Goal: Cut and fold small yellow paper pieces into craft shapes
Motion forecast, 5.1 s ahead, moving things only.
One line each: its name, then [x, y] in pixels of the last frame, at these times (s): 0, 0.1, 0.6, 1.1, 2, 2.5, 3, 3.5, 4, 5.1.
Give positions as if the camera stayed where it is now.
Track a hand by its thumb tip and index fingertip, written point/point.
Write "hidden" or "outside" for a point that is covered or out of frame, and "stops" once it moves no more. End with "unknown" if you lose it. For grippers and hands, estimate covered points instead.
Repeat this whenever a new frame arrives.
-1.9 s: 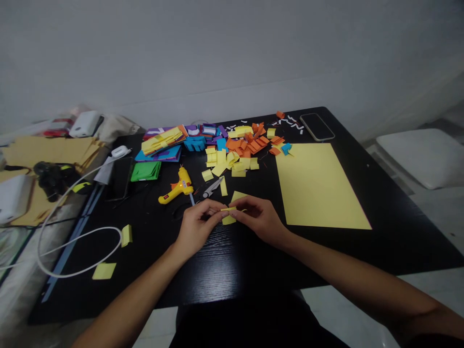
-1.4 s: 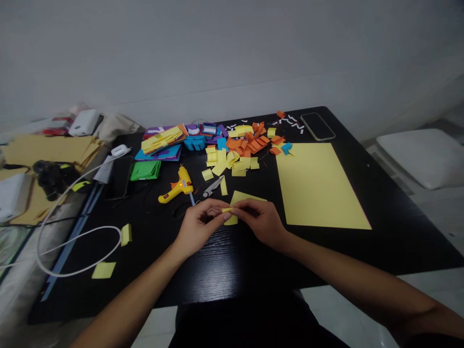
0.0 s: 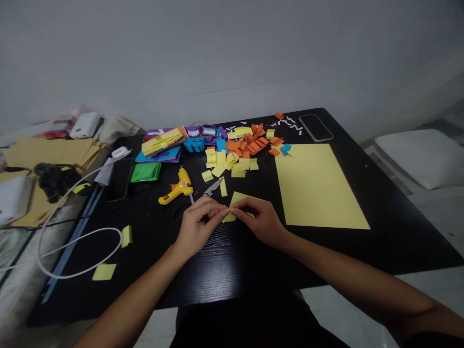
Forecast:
small folded yellow paper: [229, 213] [228, 211] [228, 200] [226, 204] [227, 208] [227, 207] [227, 209] [226, 213] [229, 214] [226, 220]
left hand: [228, 211]/[229, 211] [227, 211]/[229, 210] [227, 211]/[227, 209] [229, 213]/[222, 202] [224, 214]/[225, 200] [223, 212]/[225, 202] [227, 216]/[229, 207] [227, 216]/[231, 211] [226, 214]/[229, 214] [225, 216]/[226, 215]
right hand: [231, 211]/[230, 212] [231, 211]/[230, 211] [230, 213]/[236, 209] [229, 214]/[232, 210] [234, 205]/[232, 201] [231, 214]/[230, 198] [231, 213]/[229, 202] [233, 211]/[233, 207] [231, 211]/[226, 207] [230, 215]/[227, 218]

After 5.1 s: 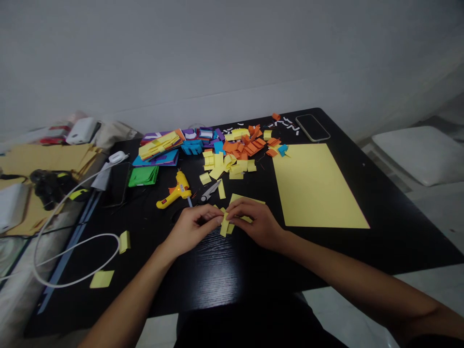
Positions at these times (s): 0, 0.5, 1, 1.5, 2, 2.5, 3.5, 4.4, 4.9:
small folded yellow paper: [225, 223] [225, 228] [227, 229] [229, 230] stops
left hand: [223, 219]/[224, 218] [222, 221]/[223, 226] [222, 222]/[224, 228] [222, 223]/[223, 228] [223, 228]/[232, 222] [222, 226]/[225, 223] [221, 227]/[225, 224] [224, 230]/[227, 227] [224, 227]/[229, 222]
right hand: [228, 218]/[225, 220] [226, 222]/[224, 225] [227, 223]/[224, 226] [227, 224]/[225, 216] [226, 223]/[225, 217] [226, 223]/[229, 215] [228, 221]/[227, 218] [228, 229]/[224, 222] [227, 225]/[223, 216]

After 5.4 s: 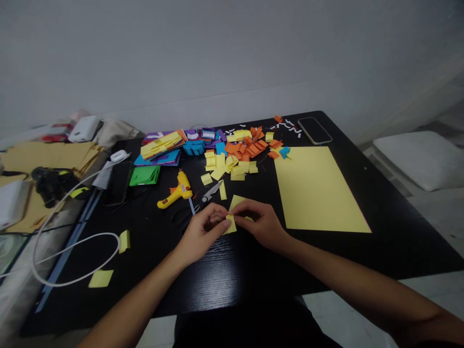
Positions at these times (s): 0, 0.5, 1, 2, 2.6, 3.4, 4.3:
left hand: [231, 220]/[229, 219] [229, 220]/[229, 221] [229, 219]/[227, 221] [230, 218]/[225, 221] [226, 214]/[222, 220] [223, 210]/[221, 212] [222, 216]/[222, 213]

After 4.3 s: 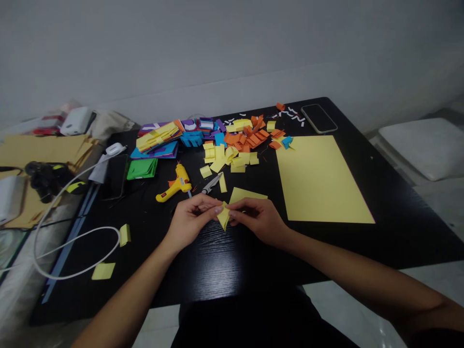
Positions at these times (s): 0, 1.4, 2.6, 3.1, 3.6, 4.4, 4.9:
left hand: [222, 209]/[222, 206] [227, 211]/[223, 212] [227, 214]/[225, 216] [226, 213]/[225, 219] [226, 213]/[228, 215] [226, 210]/[224, 213] [221, 203]/[222, 208]

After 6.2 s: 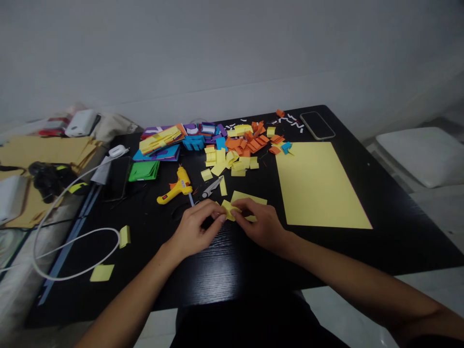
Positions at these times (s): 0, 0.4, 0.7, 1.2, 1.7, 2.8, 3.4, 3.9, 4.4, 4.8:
small folded yellow paper: [230, 212] [228, 215] [228, 219] [230, 216] [230, 218] [230, 222] [230, 223] [229, 223] stops
left hand: [223, 217]/[227, 218] [223, 214]/[223, 213] [226, 219]/[225, 213] [223, 215]/[223, 212] [223, 213]/[222, 207] [223, 219]/[227, 216] [226, 218]/[227, 218] [224, 219]/[229, 218] [226, 217]/[227, 218] [228, 218]/[223, 214]
right hand: [233, 212]/[231, 209] [232, 219]/[230, 220] [231, 223]/[232, 225] [232, 219]/[230, 210] [234, 215]/[229, 218] [232, 217]/[229, 220] [232, 212]/[228, 213] [230, 212]/[228, 210] [230, 215]/[230, 210] [232, 215]/[227, 214]

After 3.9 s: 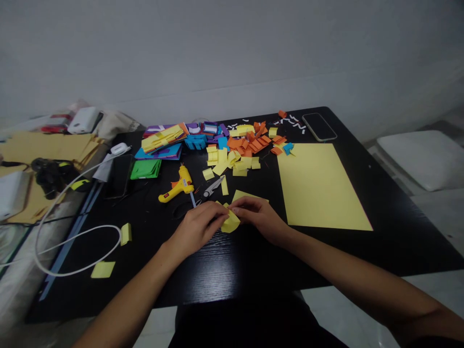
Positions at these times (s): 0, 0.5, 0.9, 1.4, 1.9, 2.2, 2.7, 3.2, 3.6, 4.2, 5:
small folded yellow paper: [230, 222] [229, 225] [228, 224] [226, 227] [226, 237] [223, 241] [222, 240] [223, 244] [220, 243] [221, 235] [222, 228]
left hand: [225, 218]/[230, 217] [227, 216]/[228, 218] [229, 217]/[224, 213] [227, 221]/[225, 217] [224, 233]/[225, 231] [222, 239]/[224, 237] [223, 235]/[225, 237] [224, 242]/[225, 242] [225, 239]/[225, 243] [225, 227]/[225, 228] [221, 220]/[226, 219]
right hand: [231, 211]/[230, 210] [232, 214]/[232, 210] [233, 215]/[228, 213] [232, 225]/[227, 223] [231, 234]/[225, 231] [230, 237]/[225, 235] [227, 237]/[225, 233] [228, 240]/[226, 237] [227, 241]/[226, 236] [226, 231]/[227, 226] [228, 225]/[228, 220]

